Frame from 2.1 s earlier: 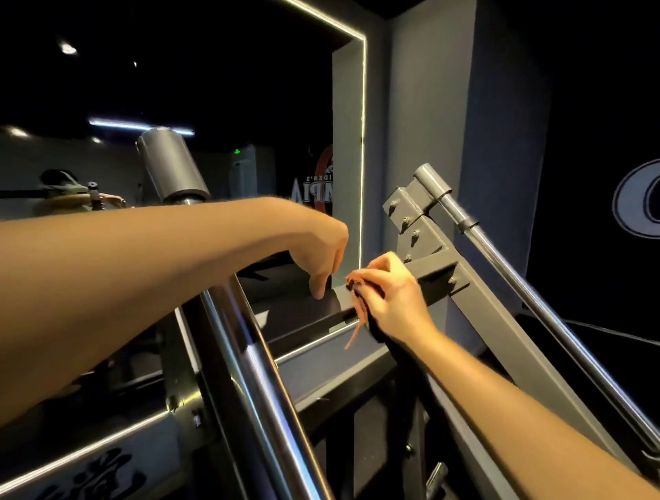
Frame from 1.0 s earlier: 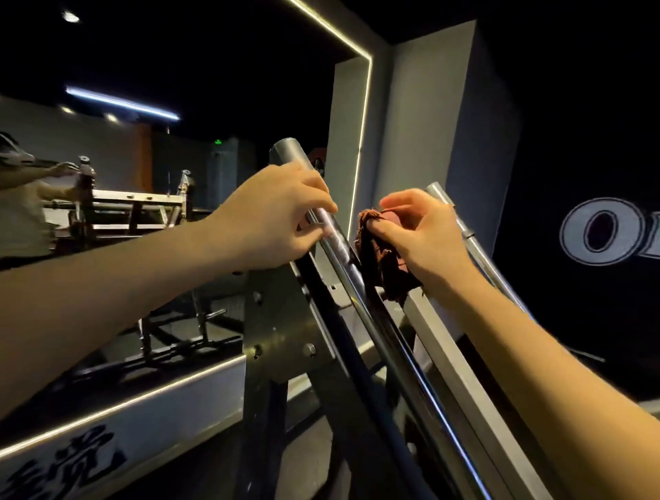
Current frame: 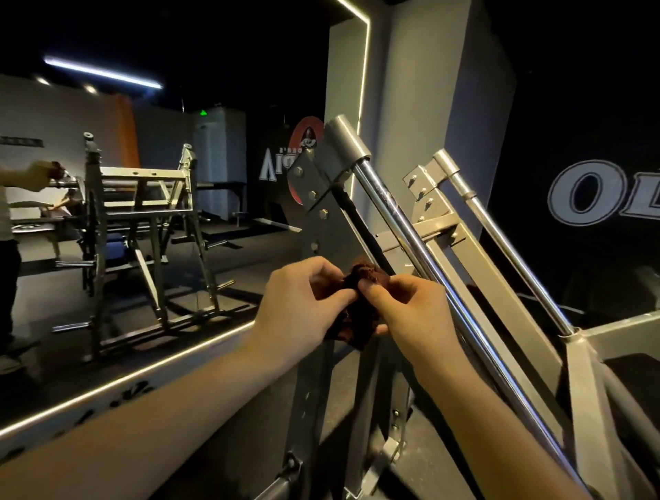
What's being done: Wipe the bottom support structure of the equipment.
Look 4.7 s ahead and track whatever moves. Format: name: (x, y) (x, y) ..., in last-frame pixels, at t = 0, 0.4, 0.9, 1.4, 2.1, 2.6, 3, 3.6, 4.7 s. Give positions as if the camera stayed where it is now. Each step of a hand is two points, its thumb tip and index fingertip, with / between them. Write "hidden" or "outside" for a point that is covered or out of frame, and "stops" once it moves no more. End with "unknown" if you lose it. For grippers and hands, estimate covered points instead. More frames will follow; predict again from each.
dark red cleaning cloth: (359, 305) (306, 296) (324, 264) (329, 270) (320, 267) (327, 296) (324, 280) (341, 249) (330, 166)
left hand: (354, 290)/(351, 278) (292, 300)/(300, 289) (289, 261)/(295, 253) (308, 246)/(304, 238) (311, 248)/(305, 237) (313, 250)/(306, 239) (310, 256)/(306, 242) (310, 259)/(306, 247) (306, 202)/(296, 168)
right hand: (362, 284)/(364, 284) (298, 275)/(305, 281) (321, 255)/(336, 246) (327, 270)/(335, 269) (318, 267)/(326, 267) (325, 302)/(327, 296) (323, 284)/(328, 278) (334, 248)/(341, 248) (326, 166)/(334, 159)

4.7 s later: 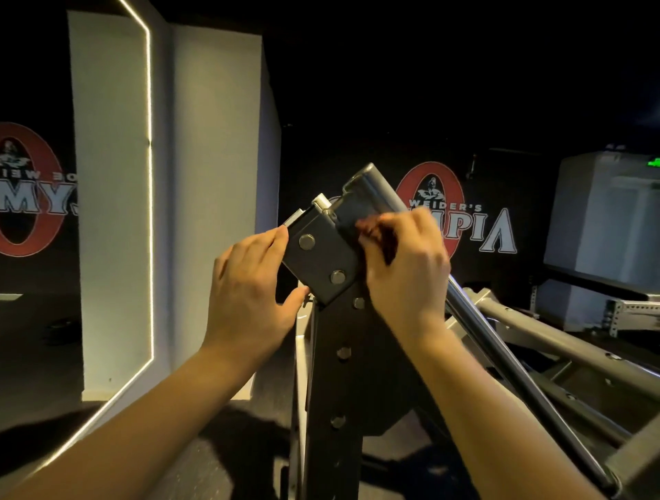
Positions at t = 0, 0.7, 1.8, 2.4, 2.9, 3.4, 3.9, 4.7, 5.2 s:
dark red cleaning cloth: (375, 233) (363, 402) (337, 465) outside outside outside outside outside outside
left hand: (304, 286)/(280, 233) (317, 386)/(294, 336) (312, 424)/(310, 427) (308, 438)/(303, 433) (310, 453)/(302, 446) (311, 465)/(304, 457) (307, 495)/(304, 491) outside outside
right hand: (368, 234)/(382, 223) (356, 413)/(363, 393) (333, 459)/(344, 454) (330, 491)/(341, 490) outside outside outside outside outside

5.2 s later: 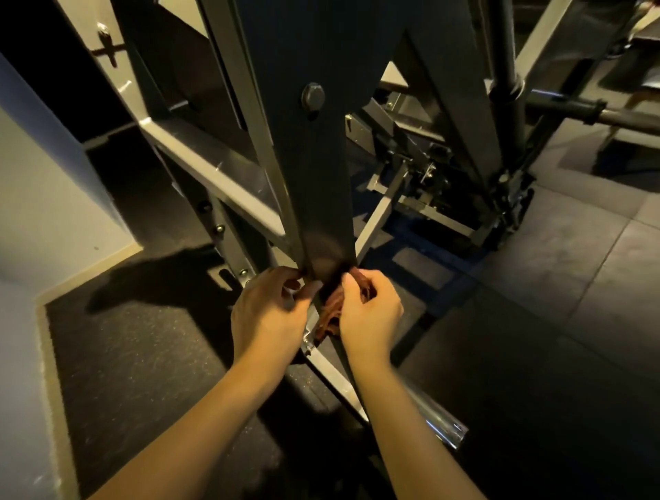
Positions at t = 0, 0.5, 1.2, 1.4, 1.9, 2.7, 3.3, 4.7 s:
dark red cleaning cloth: (338, 304) (328, 288) (328, 312) (310, 284) (327, 317) (357, 348) (344, 400) (365, 430)
left hand: (314, 281)/(301, 273) (309, 276)/(284, 230) (298, 264)/(298, 246) (298, 264)/(297, 246) (310, 271)/(296, 244) (313, 271)/(296, 243) (313, 338)/(300, 306) (346, 387)/(336, 363)
right hand: (355, 271)/(352, 270) (347, 253)/(344, 254) (337, 279)/(334, 281) (324, 251)/(321, 250) (342, 292)/(339, 292) (359, 328)/(359, 329) (344, 377)/(346, 371) (365, 426)/(374, 418)

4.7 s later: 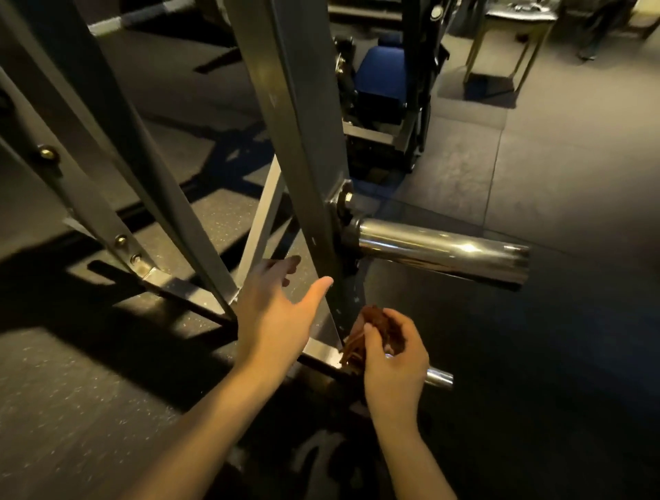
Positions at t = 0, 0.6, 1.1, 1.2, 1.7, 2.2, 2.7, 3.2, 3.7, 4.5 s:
dark red cleaning cloth: (369, 334) (362, 314) (360, 305) (356, 316) (359, 347) (358, 326) (356, 308) (358, 358) (371, 343) (363, 336)
left hand: (329, 277)/(301, 254) (348, 296)/(340, 305) (348, 294)/(341, 291) (349, 293)/(343, 294) (346, 291)/(341, 288) (346, 293)/(340, 292) (343, 292)/(335, 290) (346, 301)/(336, 293) (357, 328)/(336, 315) (357, 331)/(339, 317)
right hand: (367, 329)/(378, 310) (361, 295)/(367, 297) (360, 285)/(366, 289) (359, 298)/(365, 300) (355, 337)/(354, 333) (358, 313)/(357, 307) (359, 300)/(358, 294) (357, 344)/(359, 340) (371, 333)/(377, 331) (369, 326)/(369, 320)

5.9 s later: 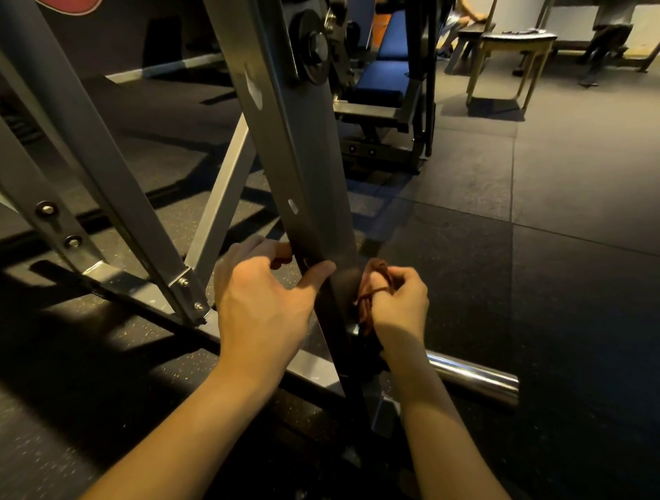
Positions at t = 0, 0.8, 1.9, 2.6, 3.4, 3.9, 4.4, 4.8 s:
dark red cleaning cloth: (371, 293) (371, 312) (337, 385) (333, 390) (331, 381) (325, 394) (323, 367) (314, 342)
left hand: (332, 265)/(303, 249) (331, 268)/(304, 254) (343, 294)/(316, 287) (324, 331)/(332, 329) (322, 327)/(329, 322) (318, 328)/(328, 323) (312, 326)/(324, 317) (293, 290)/(307, 282)
right hand: (376, 267)/(381, 258) (379, 283)/(383, 271) (352, 383)/(367, 370) (345, 383)/(356, 388) (348, 379)/(356, 377) (337, 383)/(349, 384) (336, 355)/(347, 356) (334, 330)/(351, 328)

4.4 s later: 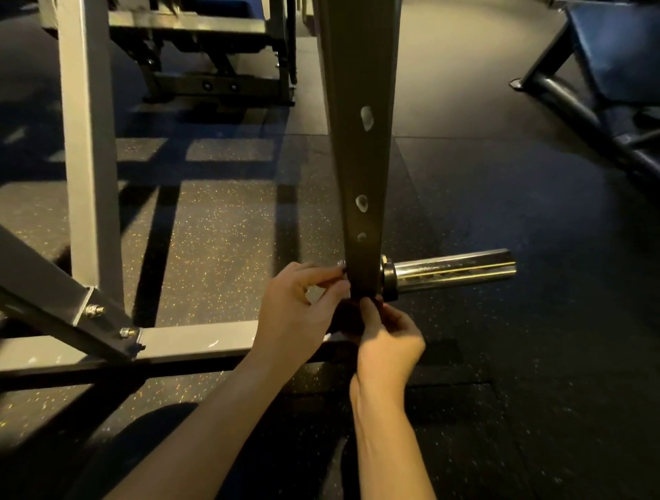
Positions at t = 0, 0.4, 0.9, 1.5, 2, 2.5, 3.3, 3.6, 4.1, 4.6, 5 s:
dark red cleaning cloth: (353, 320) (352, 298) (346, 242) (334, 256) (332, 248) (344, 280) (345, 223) (355, 152) (373, 207) (340, 158) (381, 166)
left hand: (344, 281)/(347, 268) (338, 246)/(342, 233) (330, 184)/(333, 165) (331, 152)/(332, 131) (331, 153)/(328, 139) (327, 151)/(329, 144) (326, 160)/(326, 151) (317, 109)/(315, 87) (318, 99)/(314, 99) (303, 92)/(303, 94) (313, 164)/(313, 108)
right hand: (362, 302)/(371, 297) (370, 275)/(387, 265) (360, 230)/(372, 216) (369, 224)/(381, 210) (356, 221)/(363, 212) (361, 260)/(366, 244) (373, 198)/(373, 195) (383, 128)/(383, 125) (372, 190)/(368, 182) (367, 91)/(372, 77) (382, 128)/(404, 104)

